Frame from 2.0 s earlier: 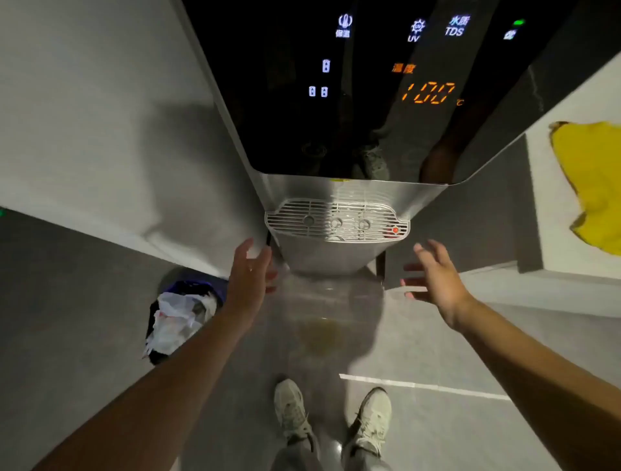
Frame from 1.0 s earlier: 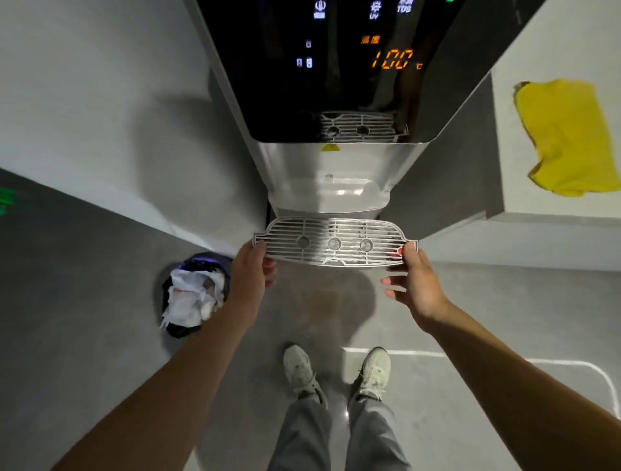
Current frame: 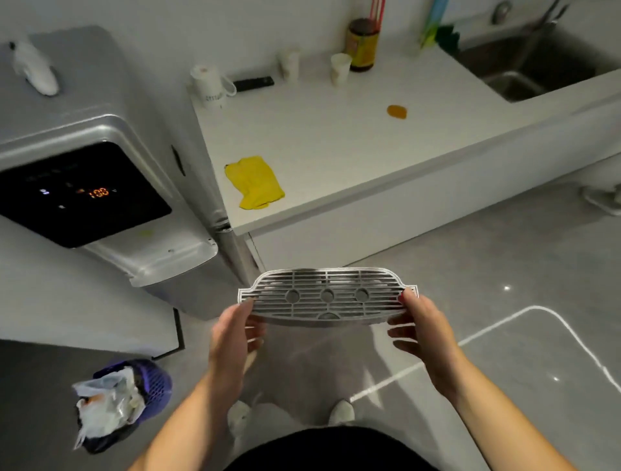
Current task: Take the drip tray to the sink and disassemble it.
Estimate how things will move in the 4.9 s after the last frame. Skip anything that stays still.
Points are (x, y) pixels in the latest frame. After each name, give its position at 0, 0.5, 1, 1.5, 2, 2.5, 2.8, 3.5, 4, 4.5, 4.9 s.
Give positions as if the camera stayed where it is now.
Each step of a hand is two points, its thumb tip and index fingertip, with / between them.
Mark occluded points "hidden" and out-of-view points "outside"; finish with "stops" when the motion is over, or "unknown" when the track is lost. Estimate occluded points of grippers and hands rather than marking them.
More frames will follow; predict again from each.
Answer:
gray drip tray base: (328, 301) (485, 235) (578, 158) (616, 105) (616, 69) (608, 39) (595, 29) (559, 24) (537, 40) (547, 37) (562, 31)
slotted drip tray grid with red float: (328, 294) (487, 230) (582, 152) (620, 99) (620, 63) (611, 34) (599, 23) (568, 11) (550, 21) (585, 7) (604, 21)
left hand: (249, 304)/(259, 310) (413, 221)/(414, 228) (511, 143)/(510, 153) (549, 101)/(547, 113) (561, 72)/(563, 78) (564, 43)/(560, 54) (560, 34)/(556, 44) (526, 29)/(531, 32) (508, 44)/(507, 53) (520, 35)/(513, 46) (540, 25)/(534, 33)
right hand: (403, 292)/(392, 308) (566, 249)/(538, 264) outside outside outside outside outside/(614, 31) (573, 20)/(557, 20) (552, 25)/(548, 25) (580, 22)/(582, 24) (594, 38)/(601, 36)

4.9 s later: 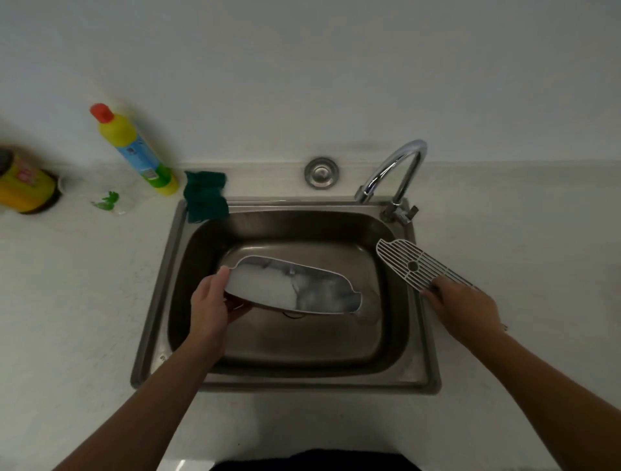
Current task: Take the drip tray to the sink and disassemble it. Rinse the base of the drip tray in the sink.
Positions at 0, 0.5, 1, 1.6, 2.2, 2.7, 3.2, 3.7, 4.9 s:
gray drip tray base: (293, 286) (295, 275) (294, 257) (313, 242) (339, 246) (331, 244) (286, 252) (309, 243) (292, 250)
left hand: (226, 270)/(232, 273) (274, 259)/(264, 254) (292, 268)/(279, 243) (232, 237)/(249, 241) (267, 242)/(286, 251) (254, 232)/(267, 234) (204, 234)/(219, 248) (237, 258)/(253, 266) (219, 244)/(220, 228)
right hand: (423, 294)/(435, 298) (427, 294)/(438, 295) (428, 276)/(436, 274) (405, 210)/(408, 220) (405, 223)/(399, 242) (409, 245)/(402, 250) (356, 241)/(347, 257) (366, 210)/(369, 229) (364, 249)/(357, 255)

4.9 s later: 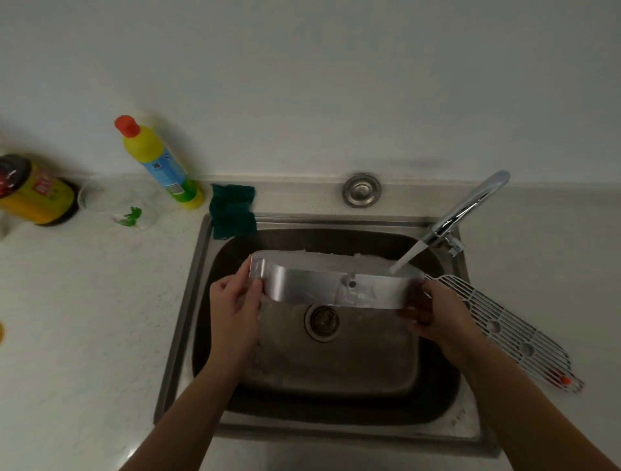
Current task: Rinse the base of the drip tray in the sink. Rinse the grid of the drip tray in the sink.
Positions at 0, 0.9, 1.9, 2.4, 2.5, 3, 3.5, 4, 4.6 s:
gray drip tray base: (335, 286) (344, 297) (312, 253) (323, 283) (320, 290) (254, 315) (155, 312) (152, 316) (144, 317)
slotted drip tray grid with red float: (496, 328) (496, 328) (496, 328) (496, 328) (496, 328) (457, 334) (281, 297) (279, 309) (346, 300)
chrome faucet handle: (454, 246) (454, 246) (445, 245) (467, 242) stops
left hand: (255, 279)/(256, 259) (283, 266)/(273, 249) (313, 289)/(297, 246) (318, 315)/(306, 269) (314, 322)/(303, 276) (224, 313)/(196, 300) (117, 274)/(123, 287) (152, 279)/(145, 261) (281, 288)/(287, 278)
right hand: (415, 285)/(405, 290) (412, 303)/(405, 307) (440, 256)/(430, 250) (428, 290)/(425, 270) (425, 307)/(425, 274) (403, 306)/(409, 302) (351, 278)/(347, 274) (352, 314)/(347, 309) (450, 265)/(464, 243)

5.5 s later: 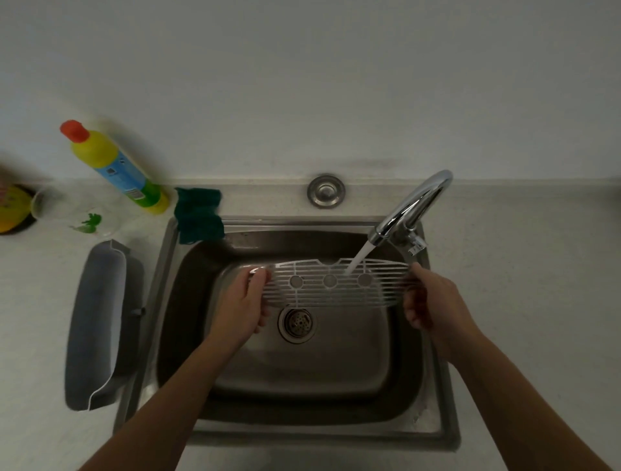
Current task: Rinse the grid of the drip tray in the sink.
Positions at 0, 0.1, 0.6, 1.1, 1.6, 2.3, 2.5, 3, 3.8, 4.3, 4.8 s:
slotted drip tray grid with red float: (332, 283) (328, 283) (316, 284) (313, 291) (370, 282) (311, 292) (311, 294) (320, 303) (296, 287) (300, 285) (247, 274)
left hand: (260, 269)/(270, 280) (246, 268)/(264, 288) (245, 297)/(252, 290) (234, 291)/(247, 298) (287, 268)/(296, 265) (283, 283)/(286, 270) (304, 271)/(305, 262) (304, 300)/(308, 285) (234, 286)/(244, 286) (224, 278)/(232, 276) (185, 264)/(194, 267)
right hand: (414, 267)/(399, 289) (412, 269)/(395, 284) (395, 278)/(387, 274) (391, 286)/(387, 285) (463, 285)/(444, 293) (372, 346)/(369, 338) (361, 335)/(363, 319) (361, 280)/(359, 279) (375, 272)/(359, 274) (393, 288)/(373, 284) (404, 251)/(407, 241)

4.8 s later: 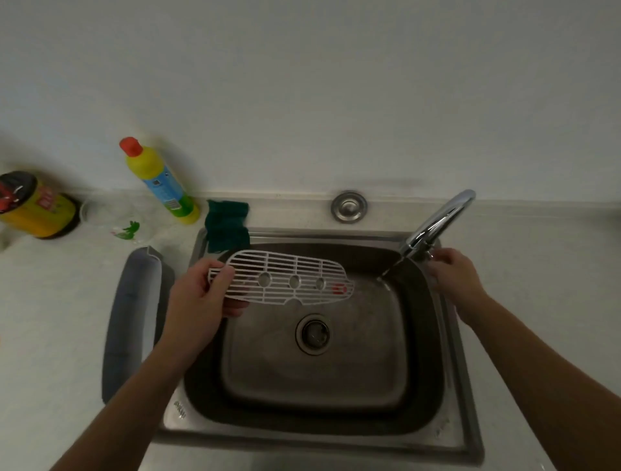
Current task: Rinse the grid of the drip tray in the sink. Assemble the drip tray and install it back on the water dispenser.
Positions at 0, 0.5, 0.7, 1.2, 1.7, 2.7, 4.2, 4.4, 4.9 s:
gray drip tray base: (135, 320) (135, 320) (135, 320) (135, 320) (141, 330) (158, 335) (147, 326) (158, 324) (164, 322)
slotted drip tray grid with red float: (287, 279) (298, 334) (285, 362) (256, 360) (230, 317) (145, 325) (123, 321) (135, 321) (141, 319)
chrome faucet handle: (433, 254) (447, 255) (447, 255) (447, 255) (447, 255) hidden hidden hidden hidden
left hand: (227, 269)/(234, 272) (234, 336)/(238, 341) (233, 354)/(235, 361) (204, 346)/(206, 354) (137, 269)/(154, 252) (85, 373)/(87, 317) (34, 335)/(56, 321) (61, 344)/(71, 333) (63, 342)/(76, 355)
right hand: (425, 265)/(427, 256) (388, 374)/(395, 346) (390, 376)/(393, 350) (312, 385)/(324, 327) (236, 362)/(262, 306) (163, 351)/(168, 294) (166, 292)/(177, 258) (184, 297)/(190, 288) (189, 299)/(197, 296)

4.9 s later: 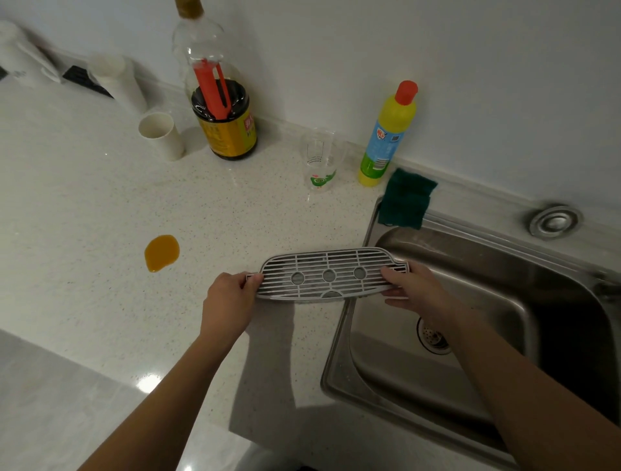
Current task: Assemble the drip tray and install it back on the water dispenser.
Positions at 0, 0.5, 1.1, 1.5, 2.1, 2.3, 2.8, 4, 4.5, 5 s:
gray drip tray base: (328, 280) (324, 317) (148, 442) outside outside outside outside outside outside outside
slotted drip tray grid with red float: (328, 274) (323, 309) (138, 440) outside outside outside outside outside outside outside
left hand: (255, 272)/(259, 288) (235, 308)/(246, 296) outside outside outside outside outside outside outside outside
right hand: (380, 269)/(381, 267) (408, 311)/(396, 309) (252, 367)/(241, 369) outside outside outside outside outside outside outside

